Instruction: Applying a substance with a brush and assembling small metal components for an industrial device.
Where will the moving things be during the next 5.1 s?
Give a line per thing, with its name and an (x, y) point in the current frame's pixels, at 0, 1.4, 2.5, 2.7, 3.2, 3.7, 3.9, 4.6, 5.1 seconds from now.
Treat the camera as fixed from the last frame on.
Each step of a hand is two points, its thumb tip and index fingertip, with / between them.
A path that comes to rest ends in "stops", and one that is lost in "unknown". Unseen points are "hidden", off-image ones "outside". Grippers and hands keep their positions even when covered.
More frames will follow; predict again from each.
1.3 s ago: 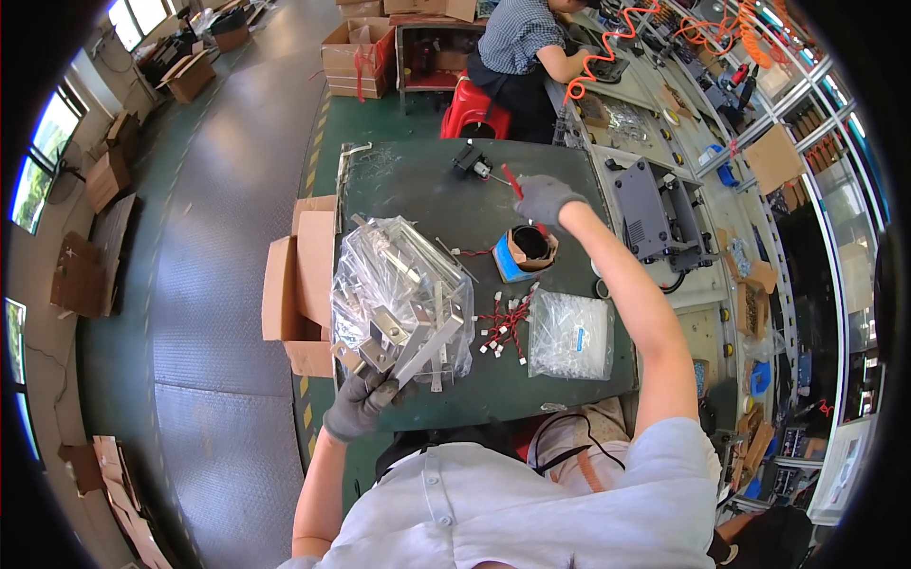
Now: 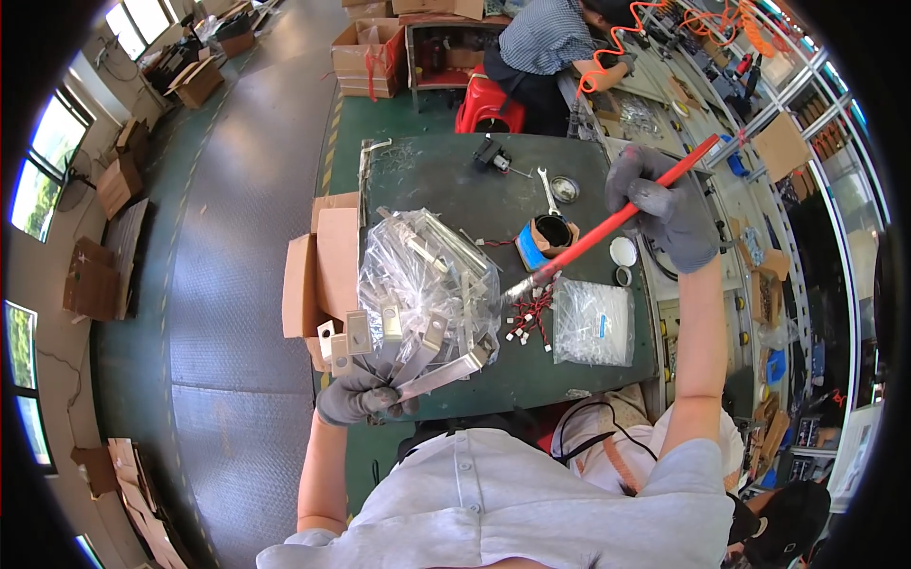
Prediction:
red-handled brush: (605, 228) (563, 231) (568, 247) (562, 256) (590, 255) (557, 267) (558, 259) (566, 257) (429, 168)
bunch of bent metal brackets: (403, 361) (438, 388) (391, 313) (389, 310) (373, 295) (384, 285) (383, 275) (403, 293) (431, 332)
left hand: (387, 403)/(400, 403) (419, 416)/(429, 421) (387, 343)/(389, 322) (389, 343)/(392, 323) (373, 329)/(376, 315) (377, 326)/(375, 302) (378, 321)/(378, 299) (384, 326)/(386, 301) (409, 362)/(422, 329)
right hand: (638, 186)/(630, 195) (586, 182)/(580, 181) (664, 196)/(641, 201) (647, 200)/(628, 208) (688, 198)/(666, 210) (620, 228)/(607, 235) (616, 219)/(606, 226) (642, 158)/(605, 183) (386, 54)/(405, 99)

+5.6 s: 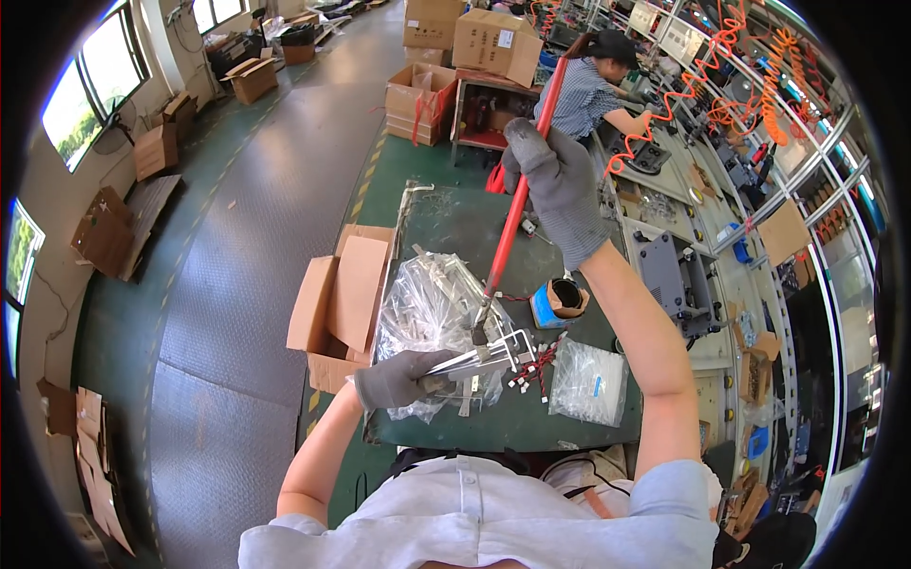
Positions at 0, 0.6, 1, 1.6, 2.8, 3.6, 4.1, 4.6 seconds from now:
red-handled brush: (518, 203) (689, 420) outside outside outside (561, 490) (582, 430) (571, 427)
bunch of bent metal brackets: (474, 358) (461, 421) (475, 531) outside hidden hidden hidden hidden
left hand: (440, 386)/(463, 360) (424, 432)/(444, 417) (449, 526)/(464, 523) outside (473, 488)/(471, 480) (414, 352)/(405, 347) (425, 359)/(413, 353) (432, 355)/(437, 352)
right hand: (516, 127)/(511, 164) (738, 430)/(708, 411) outside unknown

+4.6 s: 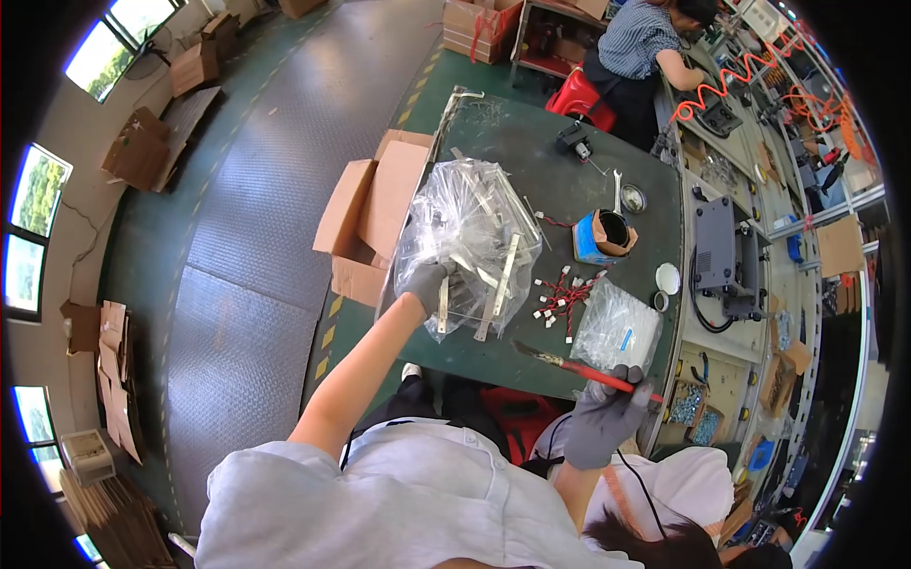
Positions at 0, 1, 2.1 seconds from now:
red-handled brush: (588, 373) (516, 329) (585, 295)
bunch of bent metal brackets: (455, 270) (425, 328) (485, 283)
left hand: (449, 265)/(454, 263) (406, 362)/(422, 364) (456, 322)/(468, 319)
right hand: (650, 385)/(633, 375) (497, 326)/(509, 309) (559, 266)/(546, 248)

